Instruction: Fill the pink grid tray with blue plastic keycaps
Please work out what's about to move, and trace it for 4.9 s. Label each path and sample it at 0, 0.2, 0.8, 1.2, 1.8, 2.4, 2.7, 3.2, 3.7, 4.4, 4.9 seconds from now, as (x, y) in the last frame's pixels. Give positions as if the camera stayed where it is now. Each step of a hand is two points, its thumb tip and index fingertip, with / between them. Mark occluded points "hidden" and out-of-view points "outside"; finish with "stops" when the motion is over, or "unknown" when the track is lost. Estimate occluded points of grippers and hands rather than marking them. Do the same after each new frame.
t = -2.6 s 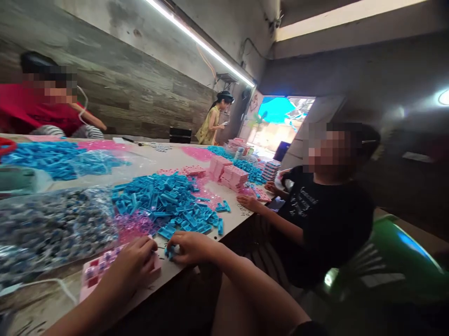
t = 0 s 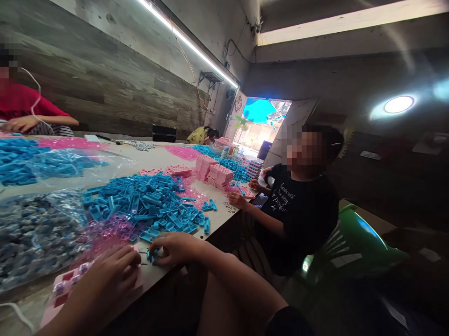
pink grid tray: (88, 285) (88, 285) (88, 285) (88, 285) (88, 285) (88, 285) (88, 285) (88, 285) (88, 285) (67, 301) (75, 293)
short blue keycap: (152, 255) (151, 256) (135, 264) (134, 265) (131, 264) (130, 264) (130, 263) (129, 264) (128, 264) (116, 272) (126, 257)
right hand: (155, 264)/(149, 257) (156, 265)/(149, 258) (145, 271)/(136, 261) (141, 272)/(132, 267) (136, 273)/(135, 276) (134, 274)/(134, 276) (136, 273)/(133, 275) (135, 271)/(133, 275) (134, 270)/(133, 273) (125, 275)/(112, 271) (133, 260)/(112, 257)

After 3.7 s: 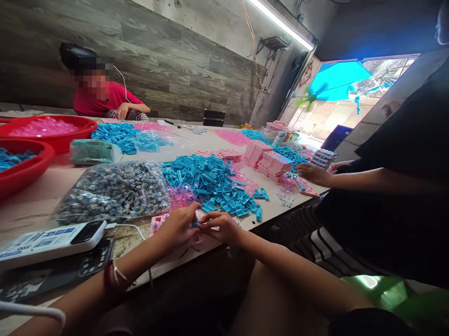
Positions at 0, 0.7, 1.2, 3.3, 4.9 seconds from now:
pink grid tray: (171, 229) (163, 235) (166, 231) (163, 228) (165, 234)
short blue keycap: (196, 224) (189, 227) (194, 218) (207, 234) hidden
left hand: (196, 229)/(202, 211) (182, 235)/(193, 214) (179, 236)/(186, 217) (179, 230)/(186, 215) (188, 235)/(191, 222)
right hand: (201, 230)/(200, 232) (195, 231)/(187, 225) (199, 222)/(186, 215) (270, 312)/(250, 280) unknown

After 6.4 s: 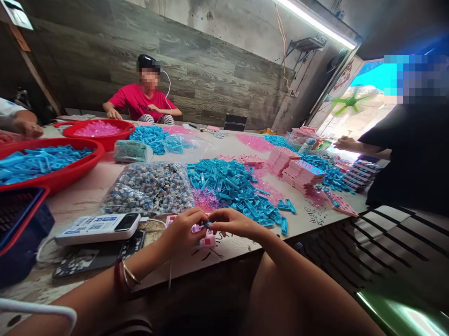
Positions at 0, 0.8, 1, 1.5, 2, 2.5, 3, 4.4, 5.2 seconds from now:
right hand: (209, 228)/(204, 226) (214, 234)/(205, 226) (215, 234)/(206, 225) (216, 232)/(212, 226) (211, 241)/(210, 233) (216, 235)/(209, 231) (215, 237)/(212, 233) (212, 237)/(211, 238) (212, 237)/(212, 239)

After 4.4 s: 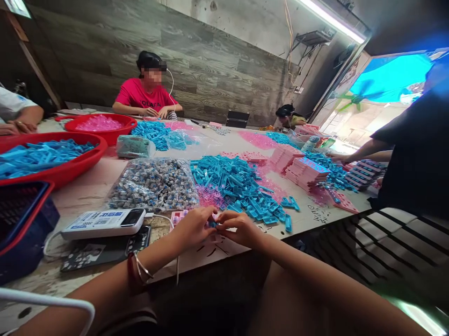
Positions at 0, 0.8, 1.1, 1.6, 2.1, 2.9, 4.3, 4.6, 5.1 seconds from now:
pink grid tray: (192, 227) (192, 227) (196, 228) (201, 223) (201, 223) (205, 228) stops
short blue keycap: (213, 223) (212, 224) (215, 224) (216, 216) (215, 213) (221, 224) stops
left hand: (215, 229)/(219, 217) (216, 230)/(216, 222) (216, 233)/(218, 213) (218, 228)/(218, 209) (221, 232)/(219, 206) (223, 243)/(221, 213) stops
right hand: (217, 233)/(217, 235) (218, 233)/(217, 235) (225, 219)/(224, 225) (211, 218)/(220, 235) (212, 218)/(214, 227) (246, 204)/(249, 212) (261, 200)/(259, 197) (261, 200)/(259, 198) (249, 174)/(243, 168)

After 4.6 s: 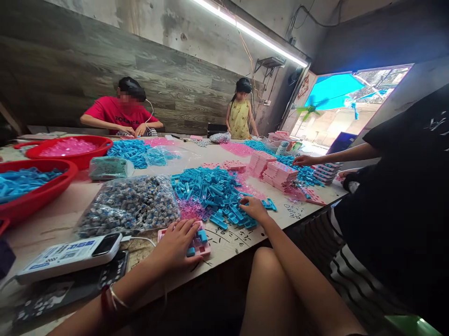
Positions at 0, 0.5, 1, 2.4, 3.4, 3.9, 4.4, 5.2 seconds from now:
left hand: (206, 255)/(202, 226) (205, 256)/(202, 225) (205, 256)/(202, 226) (188, 223)/(189, 214) (149, 205)/(152, 204) (205, 250)/(211, 250) (205, 250)/(206, 253) (205, 246)/(205, 251)
right hand: (241, 206)/(240, 204) (227, 183)/(222, 178) (225, 182)/(222, 181) (218, 176)/(217, 176) (218, 236)/(210, 232) (216, 241)/(211, 237) stops

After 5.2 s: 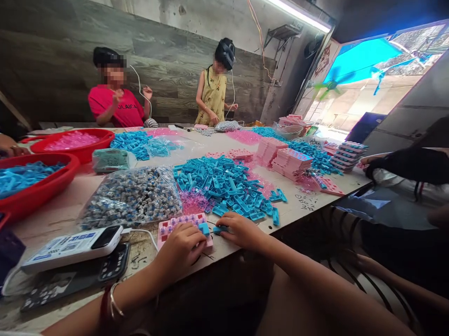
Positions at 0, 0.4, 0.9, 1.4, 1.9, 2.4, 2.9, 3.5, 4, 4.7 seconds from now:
blue plastic keycap: (218, 230) (219, 230) (219, 230) (206, 239) stops
left hand: (206, 240)/(206, 245) (205, 240)/(204, 245) (205, 240)/(206, 243) (203, 245)/(204, 234) (201, 244)/(200, 245) (203, 241)/(199, 250) (200, 243)/(199, 250) (158, 205)/(162, 200) (147, 204)/(156, 200) (147, 206)/(156, 201)
right hand: (221, 233)/(215, 228) (225, 232)/(216, 228) (224, 232)/(217, 229) (213, 241)/(208, 238) (208, 244)/(206, 246) (207, 243)/(208, 248) (208, 238)/(206, 240) (225, 187)/(215, 178) (224, 180)/(217, 172) (235, 179)/(238, 175)

